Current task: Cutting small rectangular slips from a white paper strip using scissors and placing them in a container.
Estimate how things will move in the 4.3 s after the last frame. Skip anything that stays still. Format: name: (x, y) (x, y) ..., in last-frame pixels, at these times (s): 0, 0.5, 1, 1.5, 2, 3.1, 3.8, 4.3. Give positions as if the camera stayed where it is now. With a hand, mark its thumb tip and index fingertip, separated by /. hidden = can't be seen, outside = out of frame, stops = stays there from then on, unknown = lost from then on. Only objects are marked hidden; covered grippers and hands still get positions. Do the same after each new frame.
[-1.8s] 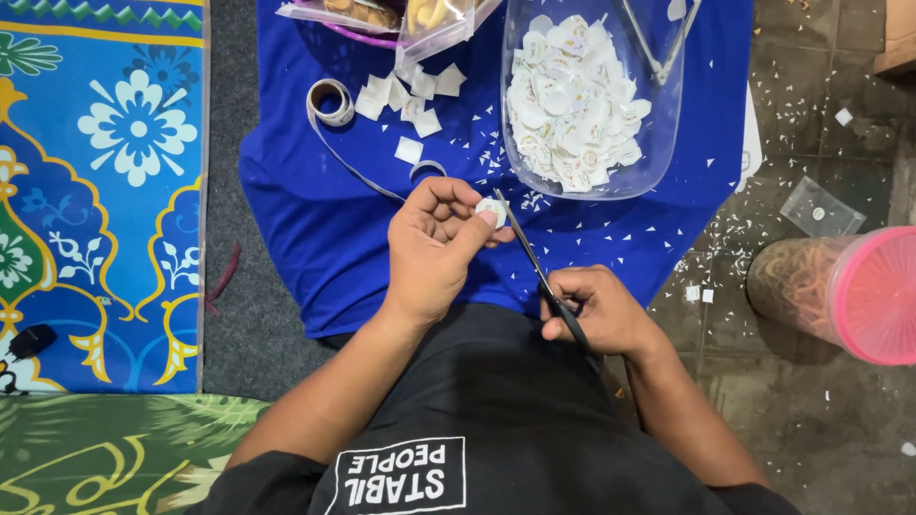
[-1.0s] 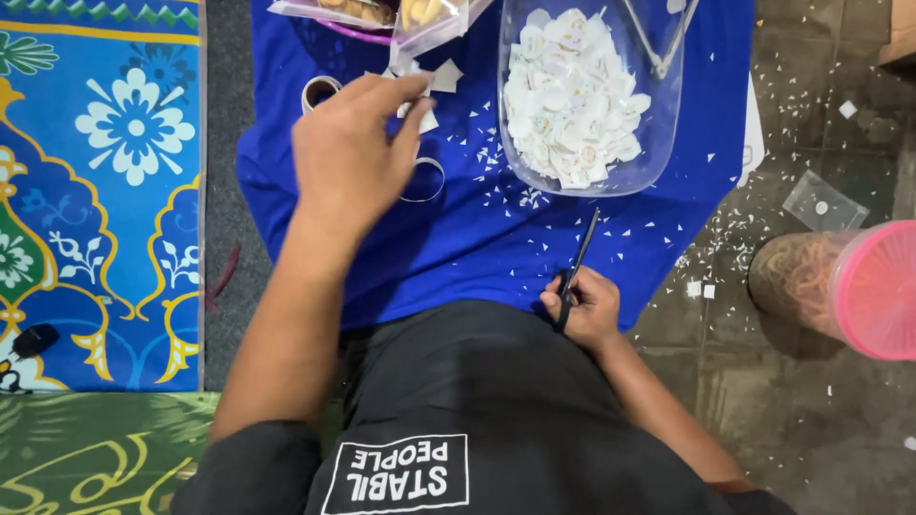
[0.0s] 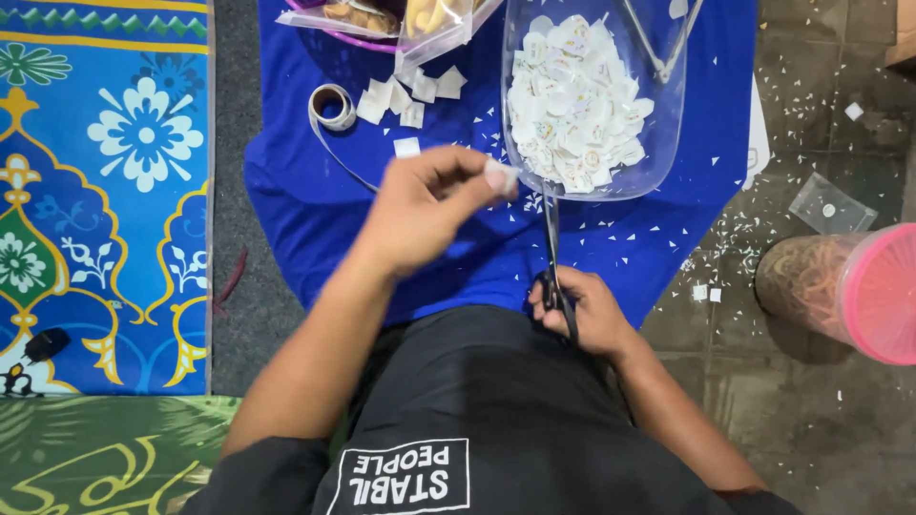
small white paper label: (501, 177) (516, 189) (519, 182) (512, 195) (515, 196) (494, 184) (514, 178) (512, 179)
left hand: (500, 182)/(501, 173) (519, 192)/(522, 189) (518, 182)/(512, 175) (523, 203)/(518, 198) (520, 210)/(512, 199) (504, 189)/(503, 181) (512, 195)/(513, 200) (509, 192)/(508, 188)
right hand: (539, 325)/(533, 303) (549, 336)/(545, 318) (546, 324)/(550, 317) (547, 335)/(547, 320) (539, 326)/(550, 319) (537, 320)/(553, 319) (533, 324)/(536, 311) (529, 319)/(538, 314)

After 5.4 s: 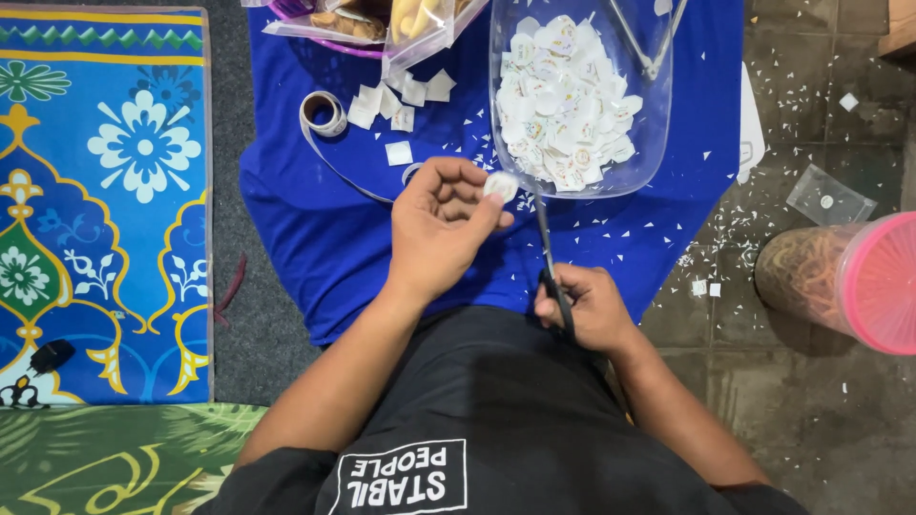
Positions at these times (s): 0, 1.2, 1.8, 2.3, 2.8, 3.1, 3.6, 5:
small white paper label: (398, 152) (407, 150) (489, 178) (499, 197) (498, 202) (498, 205) (502, 180) (511, 198)
left hand: (494, 198)/(485, 175) (387, 147)/(395, 136) (474, 184)/(479, 163) (495, 198)/(482, 165) (495, 208)/(483, 169) (496, 210)/(482, 171) (495, 189)/(489, 176) (505, 203)/(494, 194)
right hand: (530, 315)/(541, 312) (528, 289)/(545, 290) (519, 305)/(537, 309) (533, 331)/(553, 318) (536, 339)/(555, 322) (536, 340)/(557, 322) (538, 323)/(548, 316) (537, 337)/(544, 318)

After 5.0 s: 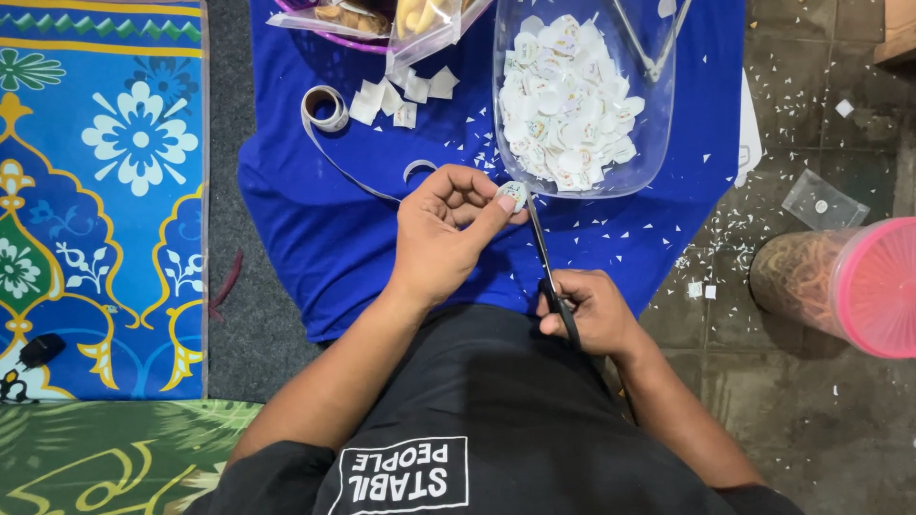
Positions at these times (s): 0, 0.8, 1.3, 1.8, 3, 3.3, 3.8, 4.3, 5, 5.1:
black-handled scissors: (548, 273) (546, 271) (544, 270) (548, 267) (536, 269) (537, 267) (536, 267) (536, 266) (583, 248) (586, 245)
small white paper label: (512, 196) (505, 194) (505, 194) (502, 184) (501, 182) (504, 184) (500, 183) (495, 180) hidden hidden
left hand: (506, 200)/(495, 191) (501, 193)/(490, 187) (505, 193)/(493, 179) (490, 185)/(486, 172) (493, 184)/(487, 181) (499, 186)/(492, 183) (498, 186)/(490, 180) (491, 183)/(486, 168) (536, 158)/(516, 143) (505, 140)/(496, 122)
right hand: (536, 335)/(543, 317) (533, 329)/(537, 311) (526, 328)/(548, 318) (531, 320)/(543, 315) (520, 324)/(527, 307) (517, 318)/(531, 312) (517, 322)/(531, 313) (517, 314)/(533, 310) (554, 286)/(545, 284) (555, 286)/(547, 284)

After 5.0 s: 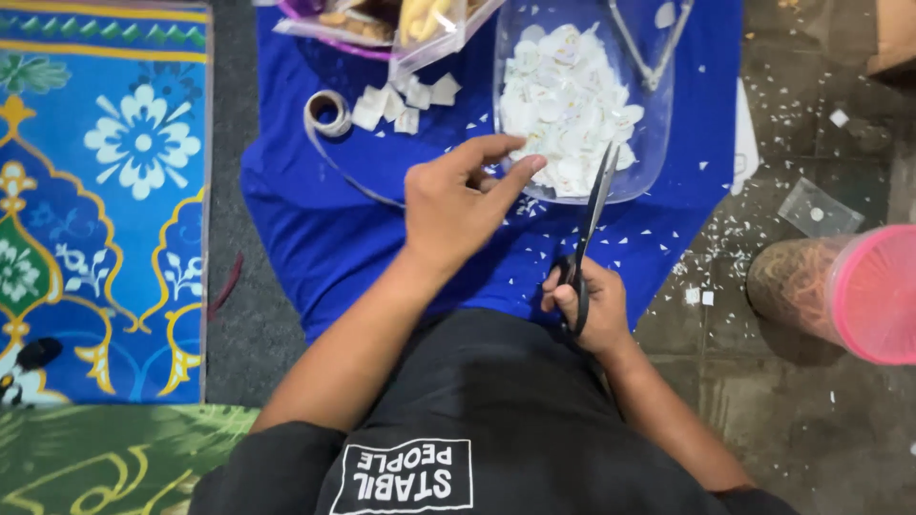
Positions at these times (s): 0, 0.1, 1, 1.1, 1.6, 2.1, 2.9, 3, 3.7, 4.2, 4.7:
black-handled scissors: (581, 252) (584, 250) (554, 264) (553, 263) (539, 264) (540, 271) (546, 271) (546, 272) (545, 269) (539, 272) (536, 271)
small white paper label: (406, 120) (406, 120) (463, 165) (470, 170) (500, 195) (505, 201) (511, 200) (513, 201) (507, 190) stops
left hand: (536, 163)/(517, 148) (506, 145)/(497, 127) (401, 122)/(402, 116) (400, 112)/(402, 104) (498, 207)/(494, 184) (505, 208)/(493, 186) (506, 199)/(501, 179) (507, 200)/(502, 178) (496, 191)/(498, 174) (495, 190)/(488, 183) (492, 194)/(483, 181)
right hand: (552, 290)/(544, 287) (554, 289)/(545, 287) (524, 300)/(533, 304) (523, 301)/(532, 303) (514, 307)/(519, 304) (532, 330)/(528, 314) (537, 336)/(538, 321) (537, 337)/(537, 320) (532, 326)/(538, 318) (529, 331)/(526, 317) (520, 325)/(528, 319)

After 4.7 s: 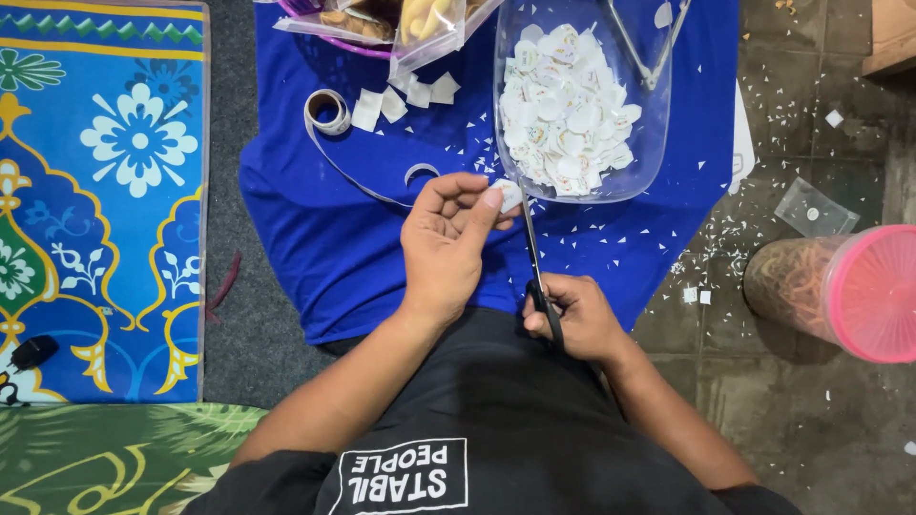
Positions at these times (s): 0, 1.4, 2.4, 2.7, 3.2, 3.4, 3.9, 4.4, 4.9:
black-handled scissors: (537, 273) (631, 234) (540, 276) (552, 264) (534, 271) (527, 270) (523, 269) (559, 258) (558, 266)
small white paper label: (505, 196) (533, 263) (492, 215) (496, 199) (498, 192) (495, 188) (492, 183) hidden hidden
left hand: (494, 196)/(485, 183) (538, 275)/(545, 254) (499, 220)/(491, 200) (496, 206)/(490, 194) (503, 198)/(494, 189) (500, 196)/(491, 187) (497, 191)/(485, 184) (555, 175)/(533, 166) (410, 112)/(409, 90)
right hand: (521, 327)/(528, 321) (543, 255)/(564, 252) (528, 330)/(548, 323) (535, 313)/(544, 313) (521, 322)/(525, 313) (514, 326)/(518, 316) (510, 323)/(517, 317) (533, 296)/(534, 298) (535, 297)/(542, 301)

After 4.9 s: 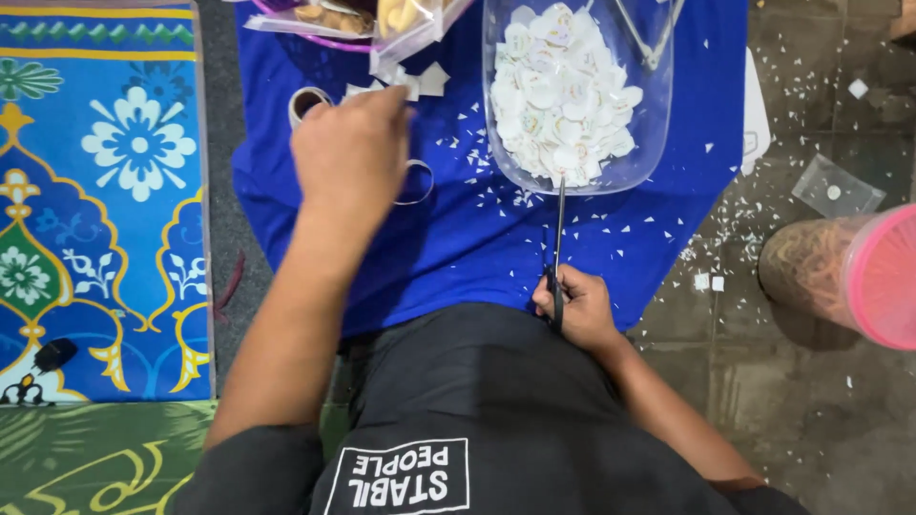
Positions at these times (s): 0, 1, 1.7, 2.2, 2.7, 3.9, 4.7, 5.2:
black-handled scissors: (557, 263) (554, 267) (551, 269) (550, 267) (527, 272) (534, 272) (534, 281) (533, 280)
small white paper label: hidden hidden hidden (405, 124) (472, 194) (490, 212) stops
left hand: (399, 114)/(398, 92) (390, 129)/(388, 125) (388, 132)/(405, 114) (396, 134)/(406, 118) (465, 193)/(472, 178) (483, 214)/(480, 199) (484, 209)/(490, 211) (485, 212)/(487, 202)
right hand: (534, 295)/(541, 298) (527, 298)/(542, 300) (523, 299)/(538, 298) (523, 296)/(537, 297) (522, 338)/(514, 315) (522, 332)/(533, 321) (525, 345)/(530, 326) (518, 342)/(542, 330)

